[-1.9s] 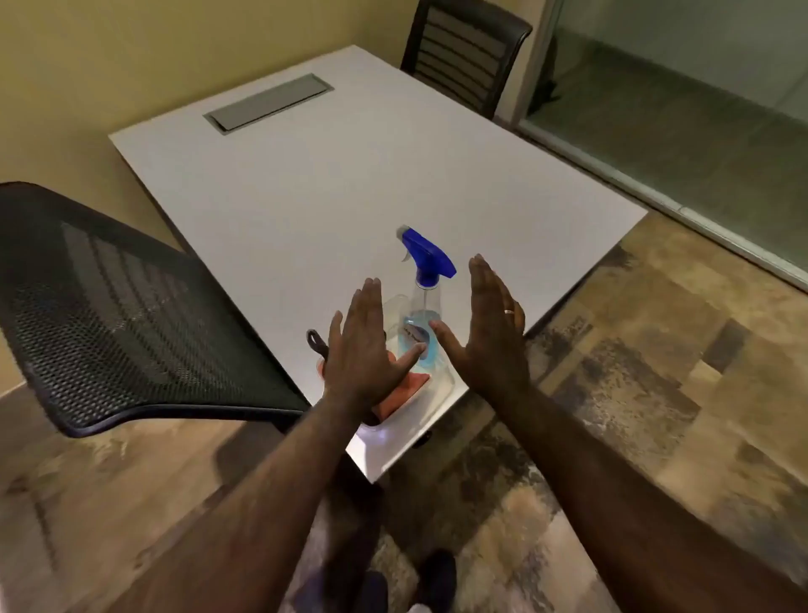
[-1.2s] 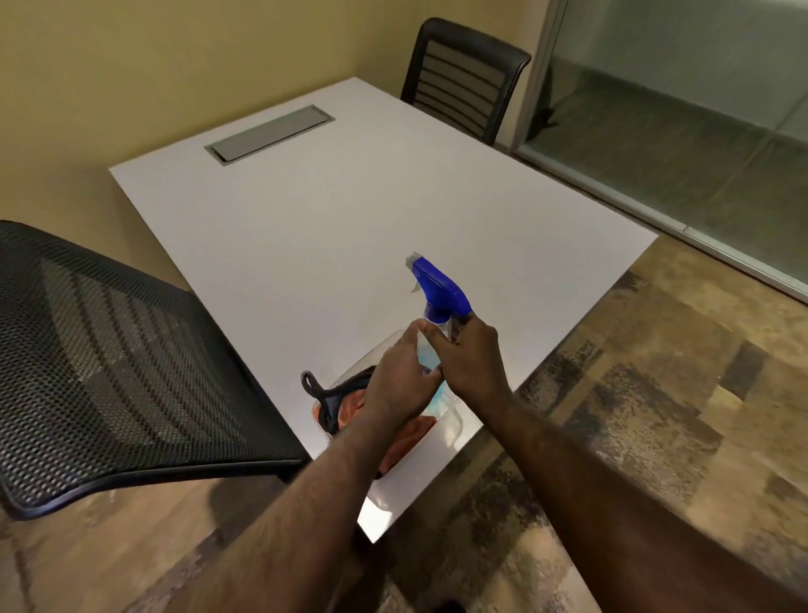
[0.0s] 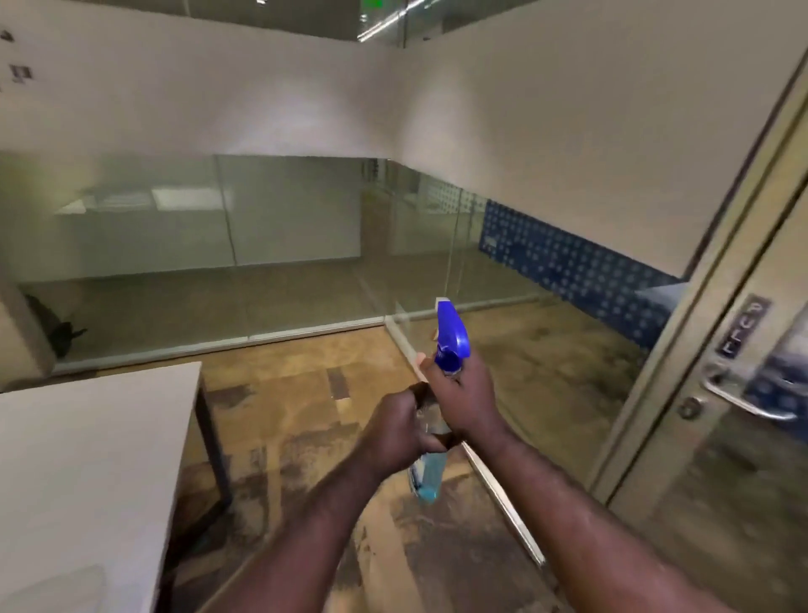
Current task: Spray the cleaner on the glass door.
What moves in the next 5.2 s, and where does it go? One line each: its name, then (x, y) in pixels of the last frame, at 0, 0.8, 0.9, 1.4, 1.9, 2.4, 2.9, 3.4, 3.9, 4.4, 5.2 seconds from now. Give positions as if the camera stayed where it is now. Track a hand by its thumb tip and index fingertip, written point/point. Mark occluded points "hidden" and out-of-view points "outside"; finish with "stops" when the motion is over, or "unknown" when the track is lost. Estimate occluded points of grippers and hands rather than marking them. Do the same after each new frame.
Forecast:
clear spray bottle with blue trigger head: (438, 407) outside outside outside outside outside hidden hidden hidden outside outside
left hand: (466, 445)/(458, 405) outside outside outside outside outside unknown
right hand: (428, 359)/(442, 362) outside outside outside outside outside unknown

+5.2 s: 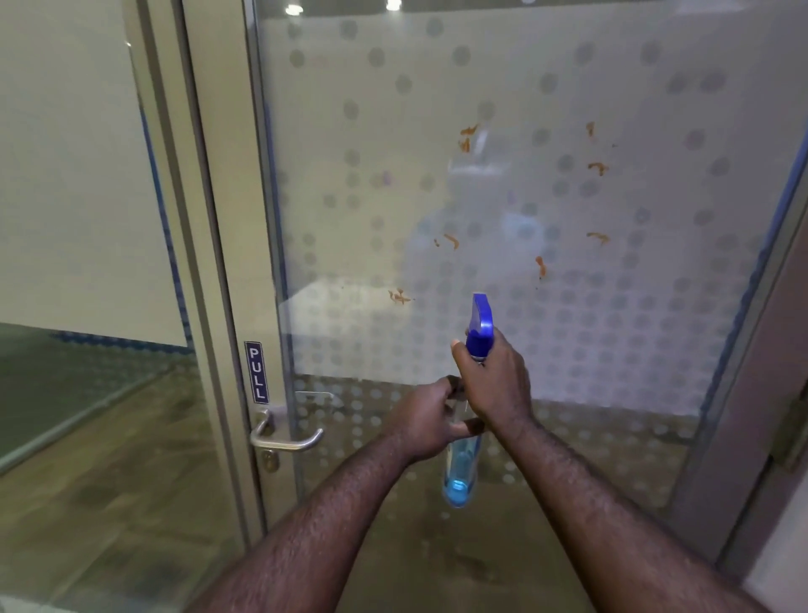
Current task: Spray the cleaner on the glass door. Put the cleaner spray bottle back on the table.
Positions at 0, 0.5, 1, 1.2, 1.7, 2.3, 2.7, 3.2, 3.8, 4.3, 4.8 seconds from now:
clear spray bottle with blue trigger head: (470, 408) (407, 387) (257, 492) (140, 599) hidden hidden hidden hidden hidden hidden hidden
left hand: (484, 425)/(467, 390) (425, 404)/(411, 368) (283, 515)/(265, 471) (186, 610)/(155, 576) outside unknown
right hand: (455, 340)/(466, 344) (390, 322)/(401, 323) (224, 442)/(242, 433) (83, 570)/(119, 542) unknown

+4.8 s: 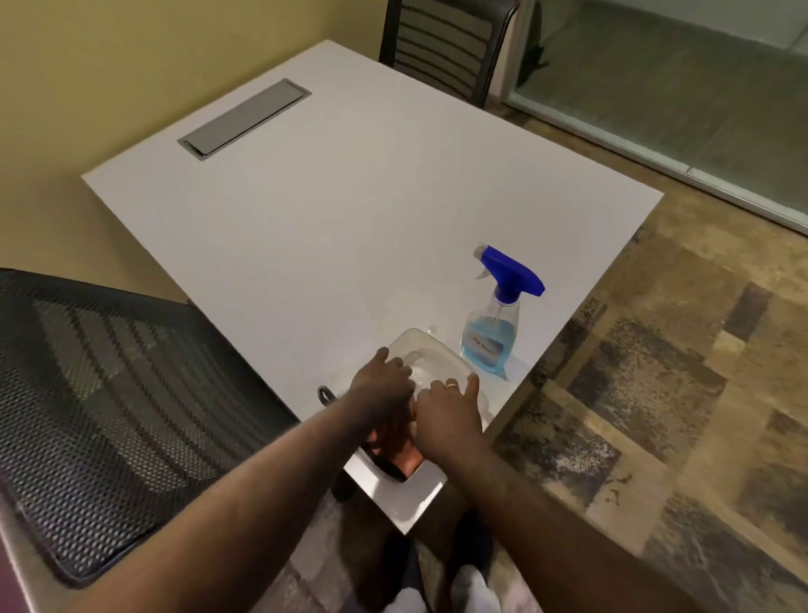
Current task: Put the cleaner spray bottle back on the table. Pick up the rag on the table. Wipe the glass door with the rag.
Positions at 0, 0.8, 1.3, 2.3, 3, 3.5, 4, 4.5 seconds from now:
orange rag with black trim: (395, 442) (401, 442) (408, 421) hidden hidden hidden hidden hidden
left hand: (401, 399)/(398, 391) (410, 411)/(409, 396) (378, 405)/(397, 380) unknown
right hand: (409, 418)/(420, 407) (413, 402)/(415, 414) (417, 409)/(428, 397) unknown

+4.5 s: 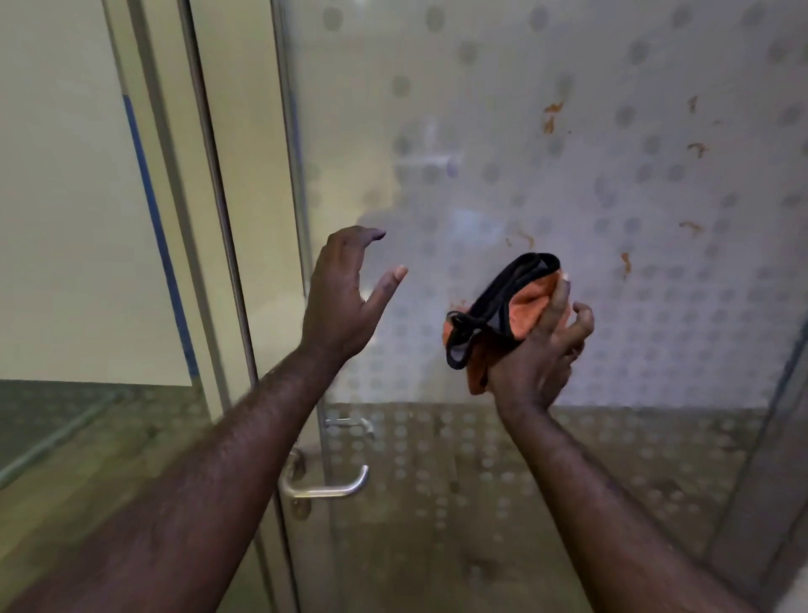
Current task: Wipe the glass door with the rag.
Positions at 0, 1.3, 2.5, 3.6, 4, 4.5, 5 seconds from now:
orange rag with black trim: (509, 316) (403, 412) (418, 221) (590, 258) (580, 219) (508, 292) (697, 307)
left hand: (395, 266)/(381, 237) (368, 277)/(352, 235) (352, 264)/(329, 223) (371, 273)/(344, 226) (391, 259)/(361, 209) (428, 254)/(399, 205) (448, 254)/(422, 204)
right hand: (491, 326)/(562, 279) (385, 412)/(364, 393) (393, 236)/(382, 181) (573, 245)/(622, 208) (564, 223)/(598, 160) (505, 298)/(506, 248) (681, 296)/(739, 261)

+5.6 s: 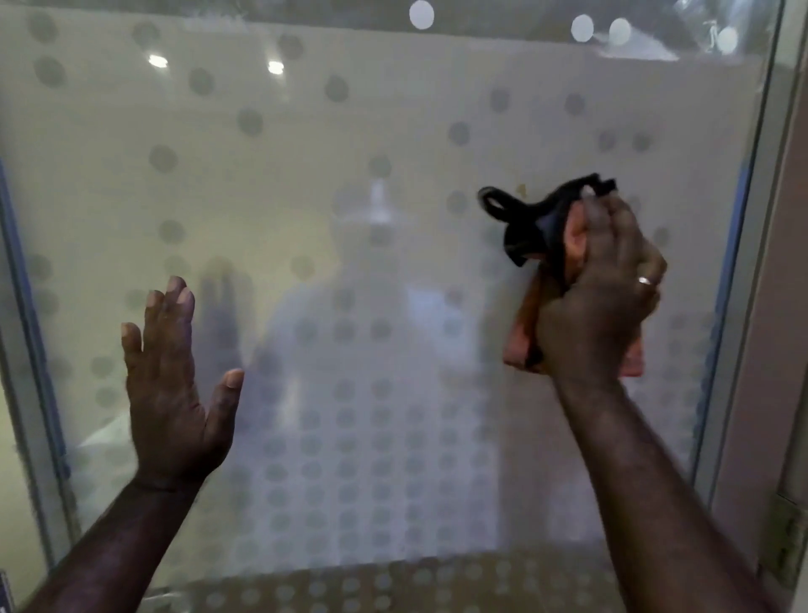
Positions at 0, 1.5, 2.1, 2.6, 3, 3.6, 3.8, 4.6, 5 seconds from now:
orange rag with black trim: (568, 272) (428, 243) (395, 276) (211, 372) (323, 450) (53, 576) outside hidden hidden
left hand: (227, 357)/(176, 290) (76, 382)/(20, 312) (41, 440)/outside (30, 453)/outside (72, 492)/(47, 405) outside outside unknown
right hand: (559, 265)/(590, 196) (370, 241)/(406, 165) (346, 284)/(378, 211) (163, 382)/(140, 308) (286, 489)/(298, 392) outside outside unknown

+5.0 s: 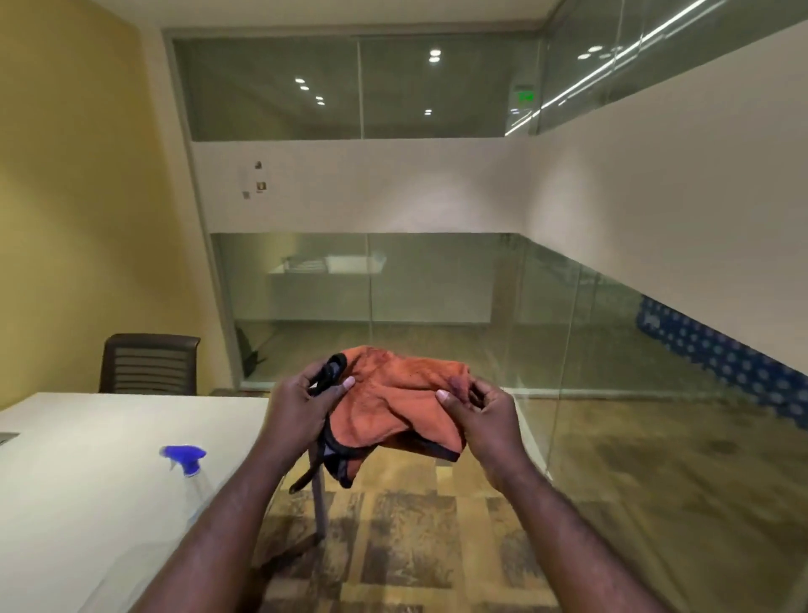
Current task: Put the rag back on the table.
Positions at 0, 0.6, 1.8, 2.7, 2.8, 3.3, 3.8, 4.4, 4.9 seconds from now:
clear spray bottle with blue trigger head: (196, 490) (196, 490) (196, 490) (196, 490) (196, 490) (197, 496) (168, 470) (136, 514) (144, 538)
orange rag with black trim: (389, 407) (215, 448) (117, 605) outside stops
left hand: (352, 381)/(352, 359) (170, 432)/(162, 418) (80, 596)/(82, 575) (160, 511)/(151, 497) (177, 496)/(162, 479) (202, 481)/(194, 478) (171, 468)/(161, 458) (139, 513)/(127, 499) (146, 538)/(133, 528)
right hand: (437, 394)/(444, 380) (259, 421)/(268, 408) (132, 580)/(140, 584) (191, 497)/(225, 480) (194, 485)/(229, 463) (185, 483)/(199, 475) (158, 458)/(167, 450) (123, 499)/(131, 492) (131, 523)/(140, 515)

